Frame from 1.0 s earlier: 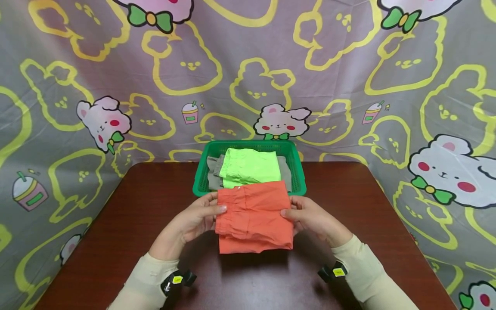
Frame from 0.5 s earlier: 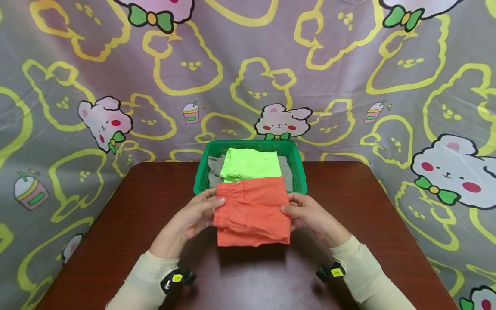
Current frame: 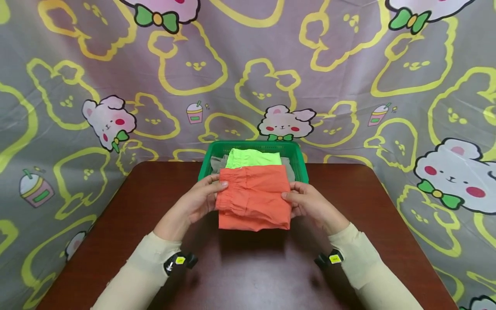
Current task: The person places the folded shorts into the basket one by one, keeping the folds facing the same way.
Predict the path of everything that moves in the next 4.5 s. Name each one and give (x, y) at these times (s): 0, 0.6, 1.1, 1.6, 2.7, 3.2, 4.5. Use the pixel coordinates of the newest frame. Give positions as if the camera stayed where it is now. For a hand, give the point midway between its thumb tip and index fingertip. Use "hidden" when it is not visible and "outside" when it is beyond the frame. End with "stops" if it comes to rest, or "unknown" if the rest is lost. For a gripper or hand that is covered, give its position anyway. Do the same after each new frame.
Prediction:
folded orange shorts: (254, 198) (252, 176) (253, 166) (251, 165) (254, 169) stops
left hand: (227, 179) (228, 156) (231, 148) (233, 151) (235, 160) (235, 158) (234, 154)
right hand: (281, 193) (280, 173) (276, 164) (274, 164) (275, 170) (277, 169) (281, 165)

